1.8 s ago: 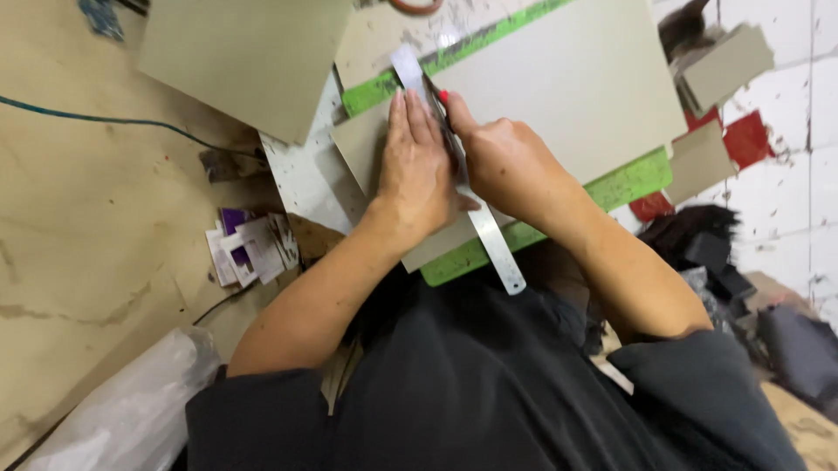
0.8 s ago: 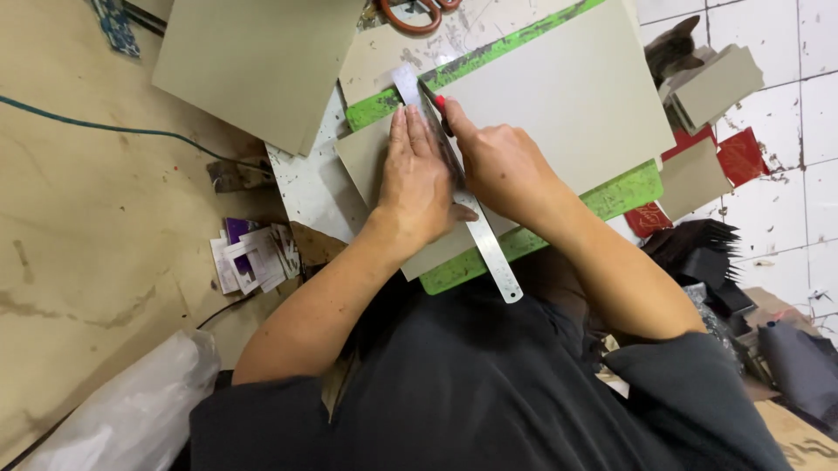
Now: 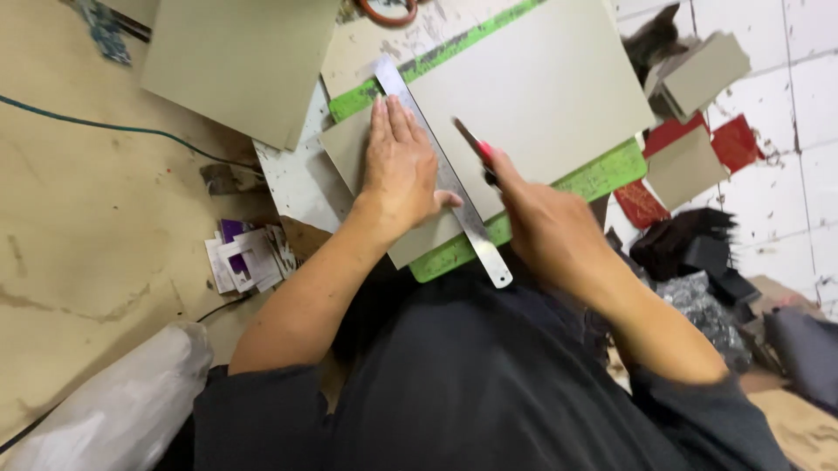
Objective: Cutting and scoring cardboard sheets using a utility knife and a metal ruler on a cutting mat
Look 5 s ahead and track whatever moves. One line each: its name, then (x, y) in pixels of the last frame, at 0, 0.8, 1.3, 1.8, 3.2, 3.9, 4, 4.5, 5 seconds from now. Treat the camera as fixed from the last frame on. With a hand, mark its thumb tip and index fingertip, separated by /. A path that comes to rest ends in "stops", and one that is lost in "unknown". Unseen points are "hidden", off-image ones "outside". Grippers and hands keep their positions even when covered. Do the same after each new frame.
metal ruler: (444, 173) (442, 173) (516, 95) (522, 76) (529, 86) stops
red utility knife: (486, 154) (492, 185) (544, 176) (524, 121) (542, 142) stops
stack of large cardboard sheets: (504, 111) (515, 109) (552, 87) stops
small cardboard template sheet: (369, 173) (369, 176) (405, 181) (374, 159) (459, 172) (457, 173) (456, 175) (427, 174) (433, 164)
bunch of small cardboard pieces: hidden hidden hidden hidden (486, 163) (488, 166) (486, 168) (467, 167) (505, 147)
left hand: (464, 205)/(411, 108) (453, 198)/(404, 109) (347, 142)/(312, 132) (287, 137)/(277, 127) (474, 196)/(405, 105) (462, 203)/(402, 109) (458, 203)/(401, 110) (453, 205)/(407, 111) (452, 204)/(421, 116)
right hand: (519, 212)/(491, 147) (483, 244)/(493, 184) (529, 210)/(548, 171) (500, 162)/(519, 128) (492, 225)/(484, 173) (494, 226)/(491, 173) (491, 227)/(490, 177) (475, 232)/(475, 184) (516, 216)/(513, 181)

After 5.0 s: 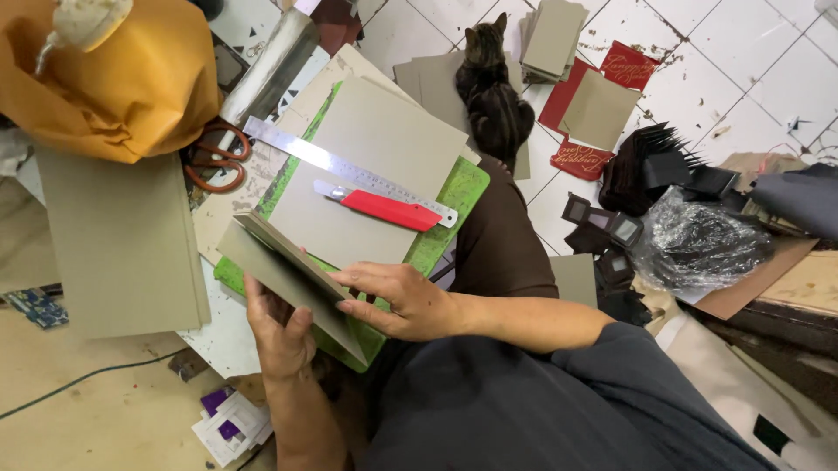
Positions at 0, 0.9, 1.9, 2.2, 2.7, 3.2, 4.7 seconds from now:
metal ruler: (351, 171) (351, 171) (351, 171) (326, 171) (339, 169) (345, 164) hidden
red utility knife: (382, 208) (382, 208) (382, 208) (365, 209) (397, 189) (397, 195) (399, 203)
stack of large cardboard sheets: (371, 160) (371, 160) (371, 160) (371, 160) (371, 160) (382, 160) (270, 225)
small cardboard template sheet: (285, 285) (298, 267) (281, 321) (321, 256) (339, 231) (351, 225) (306, 320)
bunch of small cardboard pieces: (301, 259) (596, 3) (536, 47) stops
left hand: (310, 311)/(263, 252) (302, 287)/(284, 230) (285, 327)/(252, 286) (276, 265)/(260, 258) (312, 253)/(300, 257) (315, 220)/(272, 207) (234, 344)/(230, 333)
right hand: (344, 303)/(325, 278) outside (469, 193)/(464, 180) (375, 229)/(378, 194) (399, 211)/(421, 190) (412, 216)/(427, 197) (404, 214)/(402, 189)

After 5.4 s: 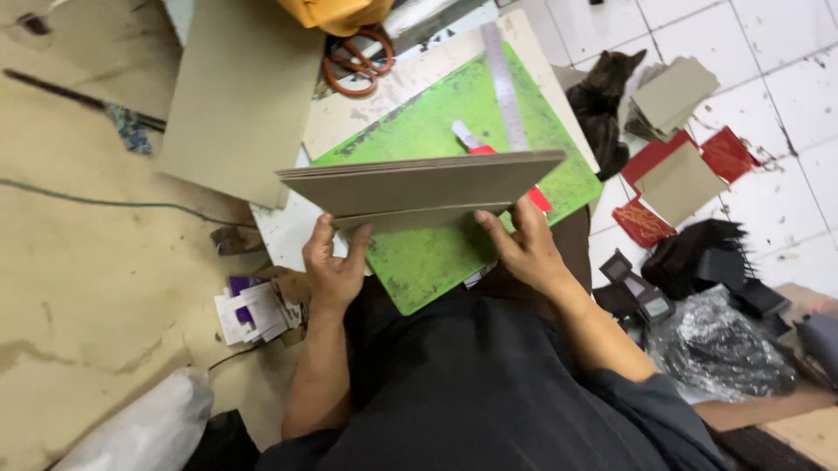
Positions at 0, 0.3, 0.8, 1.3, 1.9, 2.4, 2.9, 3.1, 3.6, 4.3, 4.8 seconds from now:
metal ruler: (509, 111) (509, 111) (509, 111) (509, 111) (509, 111) (507, 122) (494, 135) (489, 138) (482, 140) (441, 125) (441, 125)
red utility knife: (487, 153) (487, 153) (487, 153) (487, 153) (487, 153) (495, 167) (565, 208) (569, 209) (590, 205) (582, 187) (487, 135)
stack of large cardboard sheets: (422, 181) (432, 207) (431, 205) (425, 222) (409, 214) (382, 205) (414, 182) (418, 173) (412, 171) (395, 178) (400, 180)
small cardboard template sheet: (422, 218) (427, 223) (428, 223) (426, 227) (406, 246) (355, 276) (374, 221) (379, 208) (382, 208) (375, 211) (374, 210)
left hand: (368, 230)/(353, 217) (370, 238)/(347, 218) (365, 238)/(342, 216) (361, 238)/(343, 220) (332, 243)/(325, 228) (305, 232)/(297, 217) (360, 159)/(359, 156) (366, 152)/(365, 149) (365, 151)/(351, 142) (338, 146)/(321, 131) (324, 228)/(302, 212)
right hand: (483, 218)/(487, 184) (489, 221)/(496, 183) (506, 230)/(502, 210) (499, 227)/(497, 197) (483, 255)/(479, 237) (506, 189)/(519, 151) (539, 221)/(576, 225) (547, 226)/(566, 229) (577, 215)/(588, 213) (571, 199)/(594, 198) (488, 157)/(506, 143)

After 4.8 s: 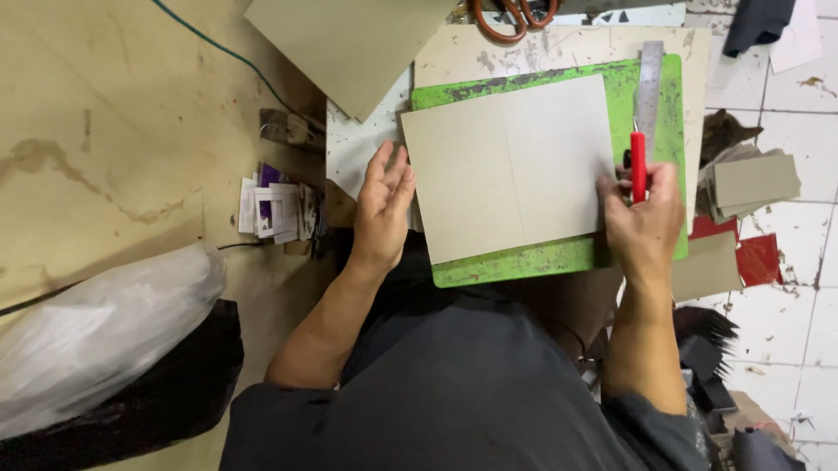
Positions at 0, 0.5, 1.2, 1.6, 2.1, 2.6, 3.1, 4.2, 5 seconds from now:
metal ruler: (644, 137) (644, 137) (664, 159) (657, 161) (650, 135) (533, 146) stops
red utility knife: (638, 164) (632, 163) (684, 246) (671, 261) (644, 289) (522, 275) (515, 269) (522, 272) (522, 273)
stack of large cardboard sheets: (524, 167) (526, 165) (530, 162) (527, 162) (527, 163) (539, 158) stops
left hand: (409, 175)/(387, 144) (414, 174)/(392, 144) (493, 185)/(488, 113) (490, 198)/(487, 113) (489, 197)/(485, 123) (490, 200)/(486, 115) (491, 197)/(486, 108) stops
right hand: (602, 179)/(631, 174) (601, 180)/(625, 176) (637, 244)/(671, 251) (628, 263)/(656, 270) (599, 270)/(628, 260) (512, 285)/(528, 241) stops

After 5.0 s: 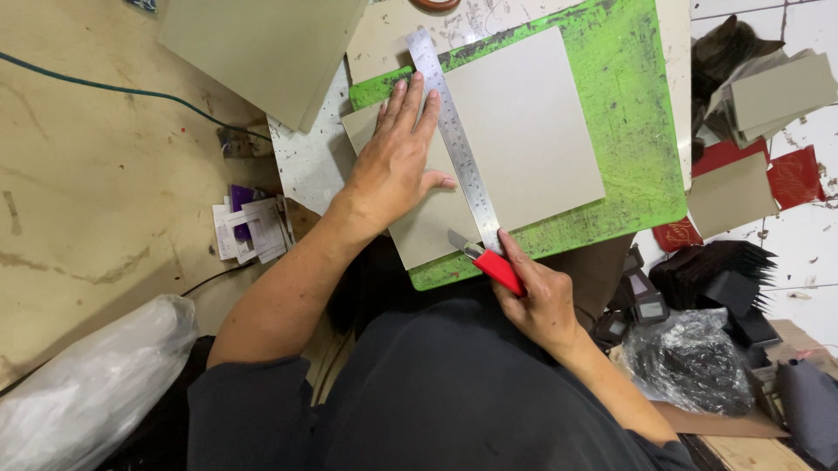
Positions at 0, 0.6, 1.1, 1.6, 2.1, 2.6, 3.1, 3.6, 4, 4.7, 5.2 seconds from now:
metal ruler: (458, 149) (458, 150) (458, 152) (465, 166) stops
red utility knife: (498, 270) (502, 274) (502, 274) (517, 265) (487, 122) (462, 107) (526, 279) (478, 112) (478, 149) (483, 133) (477, 152)
stack of large cardboard sheets: (498, 137) (496, 135) (498, 137) (502, 139) (506, 124) (502, 124) (503, 143) (514, 125) (503, 133) (512, 127) (503, 138)
small cardboard template sheet: (415, 187) (415, 188) (414, 186) (417, 186) (395, 176) (394, 177) (398, 175) (393, 179) stops
left hand: (457, 189)/(433, 91) (457, 190)/(433, 91) (456, 189)/(433, 93) (481, 199)/(438, 95) (477, 212)/(444, 108) (468, 191)/(445, 106) (484, 213)/(448, 109) (478, 205)/(450, 108) (480, 212)/(449, 110) (477, 210)/(449, 112) (476, 204)/(448, 112)
right hand: (499, 276)/(504, 234) (499, 280)/(506, 239) (499, 281)/(506, 240) (522, 274)/(518, 238) (501, 173)/(500, 117) (476, 164)/(472, 102) (550, 349)/(538, 280) (495, 161)/(492, 109) (494, 221)/(488, 148) (516, 192)/(499, 132) (488, 224)/(483, 148)

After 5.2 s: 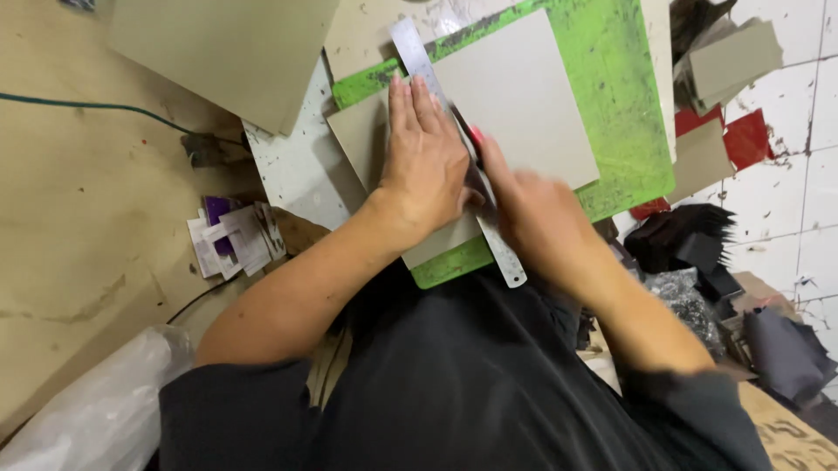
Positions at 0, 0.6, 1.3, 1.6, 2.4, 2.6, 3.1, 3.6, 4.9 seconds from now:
red utility knife: (475, 137) (512, 150) (519, 236) (551, 217) (526, 250) (537, 258) (452, 80) (526, 258) (545, 216)
stack of large cardboard sheets: (498, 120) (499, 124) (499, 127) (497, 137) (502, 131) (503, 133) (506, 102) (500, 132) (500, 133)
left hand: (474, 190)/(438, 97) (479, 201)/(437, 99) stops
right hand: (492, 210)/(482, 132) (536, 225)/(527, 149) (548, 307)/(526, 233) (580, 287)/(550, 216) (558, 319)/(531, 247) (573, 323)/(548, 251) (484, 138)/(463, 84) (559, 324)/(538, 257) (576, 289)/(547, 212)

